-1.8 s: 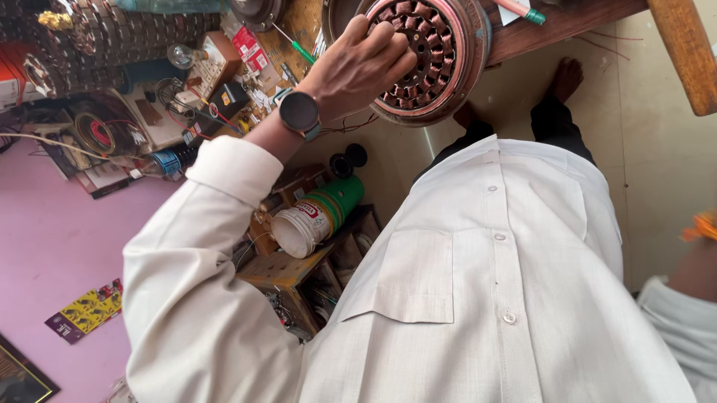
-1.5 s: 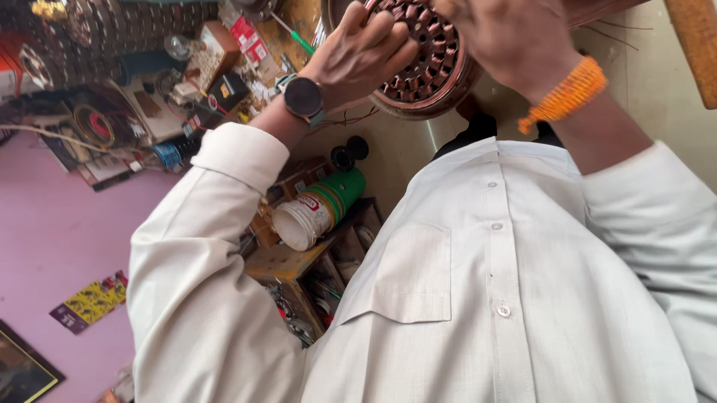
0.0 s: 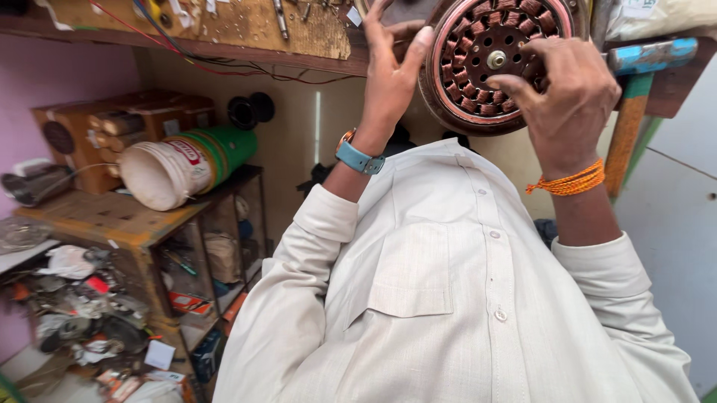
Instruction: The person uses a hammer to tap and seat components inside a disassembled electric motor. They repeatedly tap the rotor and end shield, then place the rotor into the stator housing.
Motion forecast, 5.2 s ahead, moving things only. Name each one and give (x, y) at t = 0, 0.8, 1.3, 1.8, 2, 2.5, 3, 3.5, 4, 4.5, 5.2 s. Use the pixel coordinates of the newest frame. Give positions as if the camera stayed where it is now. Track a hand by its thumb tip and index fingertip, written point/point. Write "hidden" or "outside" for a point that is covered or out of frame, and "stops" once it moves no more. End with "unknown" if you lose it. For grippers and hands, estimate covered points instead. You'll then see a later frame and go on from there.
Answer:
round motor housing with copper windings and shaft: (499, 60) (517, 64) (479, 70) (451, 72) (444, 65) (435, 57) (478, 57) (478, 57) (478, 57) (478, 57) (493, 52)
blue-headed hammer with wooden handle: (635, 98) (635, 98) (635, 98) (635, 98) (635, 98) (635, 98) (628, 86) (607, 73) (529, 32) (501, 55) (627, 217)
left hand: (426, 37)/outside (366, 86)/(351, 60) (461, 66)/(475, 45) (432, 62)/(446, 52) (414, 55)/(426, 50) (395, 66)/(380, 38) (384, 119)/(376, 114) (406, 126)/(393, 116) (368, 134)/(365, 130) (369, 127)/(363, 118) (475, 33)/outside
right hand: (495, 82)/(538, 58) (522, 69)/(535, 69) (571, 103)/(577, 97) (535, 160)/(535, 162) (519, 172)/(516, 173) (528, 140)/(532, 140) (607, 74)/(651, 62) (593, 78)/(662, 31) (553, 41)/(584, 29) (554, 48)/(593, 57) (616, 204)/(698, 186)

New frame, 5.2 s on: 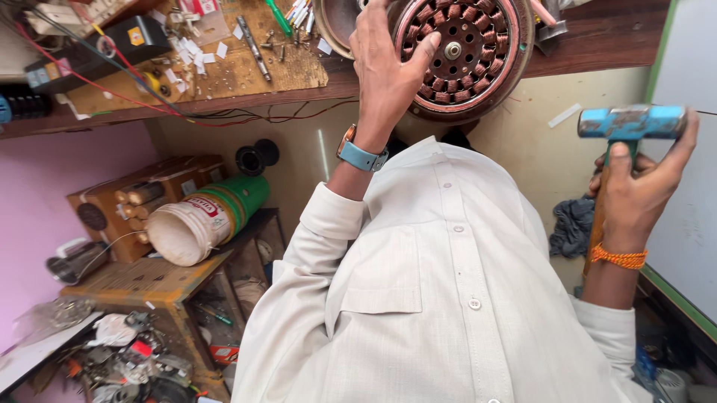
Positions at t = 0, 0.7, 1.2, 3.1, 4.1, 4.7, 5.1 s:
round motor housing with copper windings and shaft: (457, 50) (447, 56) (446, 58) (369, 71) (369, 71) (369, 71) hidden
dark round motor end cover: (339, 20) (339, 20) (339, 20) (339, 20) (310, 12) (532, 9) (460, 12)
blue-headed hammer with wooden handle: (620, 162) (525, 95) (511, 90) (606, 63) (578, 100) stops
left hand: (436, 39)/outside (436, 54)/(389, 7) (444, 52)/(415, 31) (317, 47)/(320, 26) (275, 35)/(283, 37) (445, 79)/(435, 42) (412, 92)/(410, 78)
right hand: (612, 156)/(685, 120) (504, 93)/(563, 50) (495, 87)/(537, 45) (615, 9)/outside (571, 66)/(579, 15) outside outside

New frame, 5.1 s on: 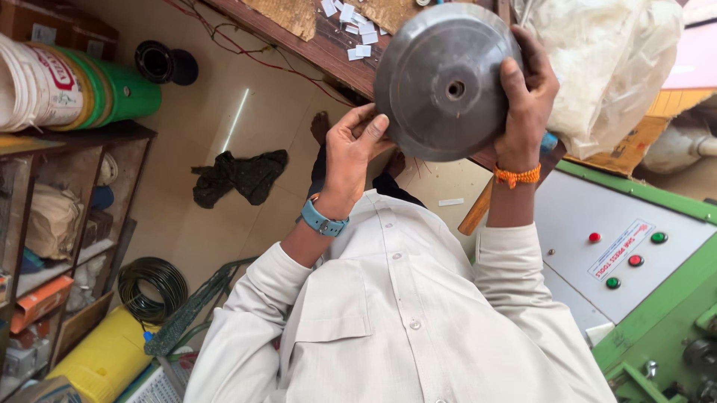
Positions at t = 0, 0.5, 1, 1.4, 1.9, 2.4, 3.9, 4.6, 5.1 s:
dark round motor end cover: (450, 83) (457, 90) (451, 91) (453, 85) (461, 84) (459, 82) (452, 82) (467, 64) (477, 55)
left hand: (385, 118)/(387, 105) (394, 128)/(385, 107) (389, 126)/(380, 112) (392, 125)/(387, 108) (397, 122)/(395, 110) (398, 118)/(397, 113) (397, 109)/(388, 107) (415, 103)/(403, 88) (422, 94)/(417, 71)
right hand: (509, 62)/(516, 29) (512, 64)/(524, 28) (501, 52)/(516, 24) (479, 55)/(498, 23) (484, 68)/(504, 30) (504, 51)/(517, 9) (490, 56)/(514, 22) (442, 116)/(446, 17) (454, 105)/outside

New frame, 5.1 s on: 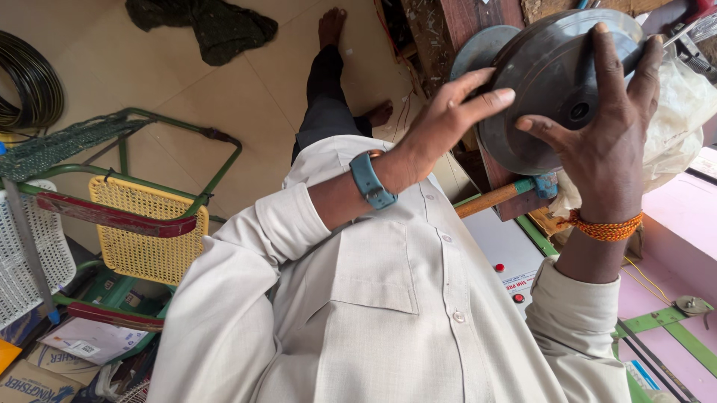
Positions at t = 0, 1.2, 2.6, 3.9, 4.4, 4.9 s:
dark round motor end cover: (566, 98) (528, 86) (515, 94) (512, 96) (470, 31) (464, 28)
blue-headed hammer with wooden handle: (510, 191) (510, 191) (597, 178) (627, 225) (508, 256) (533, 254)
left hand: (505, 104)/(499, 68) (481, 96)/(464, 40) (470, 96)/(453, 40) (468, 87)/(455, 33) (421, 45)/outside outside
right hand: (513, 130)/(604, 36) (549, 176)/(567, 178) (572, 167)/(641, 155) (578, 171)/(636, 178) (499, 208)/(502, 209) unknown

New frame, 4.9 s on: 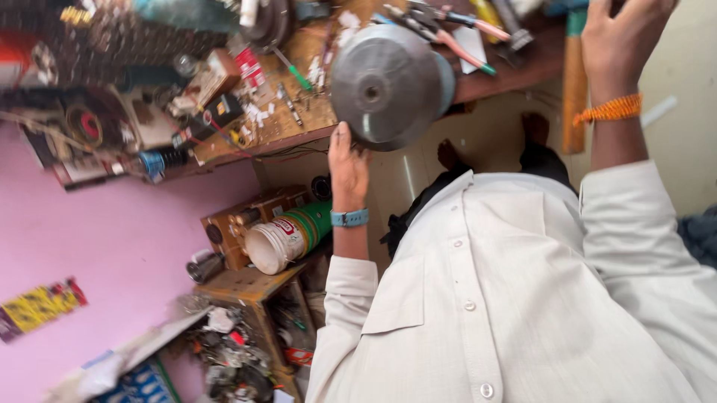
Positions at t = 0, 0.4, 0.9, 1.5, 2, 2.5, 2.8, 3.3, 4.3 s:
round motor housing with copper windings and shaft: hidden hidden (376, 105) (413, 74) (403, 77) (420, 58) (414, 56) (425, 56) (402, 72)
dark round motor end cover: (383, 87) (409, 71) hidden hidden hidden hidden hidden hidden hidden
blue-headed hammer with wooden handle: (534, 62) (474, 62) (474, 62) (474, 62) (474, 62) (527, 56) (537, 62) (163, 140) (602, 45)
left hand: (346, 126)/(346, 119) (360, 96)/(367, 90) (316, 98)/(323, 47) (382, 81)/(366, 51) (408, 81)/(407, 68) (431, 49)/(384, 3) (422, 110)/(383, 21) (429, 113)/(385, 24) (393, 68)/(397, 51)

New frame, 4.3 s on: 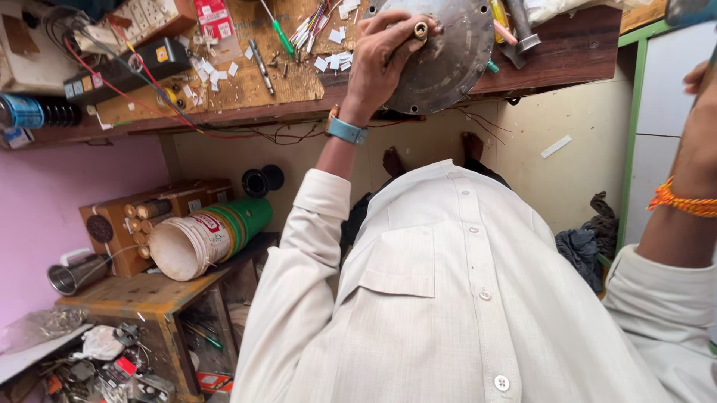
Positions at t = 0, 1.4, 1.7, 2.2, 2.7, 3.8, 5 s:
round motor housing with copper windings and shaft: (431, 47) (456, 61) (453, 58) (439, 56) (442, 51) (463, 58) (441, 52)
blue-headed hammer with wooden handle: (701, 34) outside outside (632, 70) (629, 153) (413, 72) (679, 125)
left hand: (422, 41)/(432, 23) (448, 102)/(427, 3) (451, 104)/(423, 4) (441, 52)/(458, 30) (461, 50)/outside (438, 103)/(438, 4) (465, 45)/outside
right hand: (710, 39)/(683, 54) (551, 36)/(562, 7) (520, 31)/outside (630, 97)/(647, 80) (660, 142)/outside (518, 83)/(554, 37) (691, 100)/outside

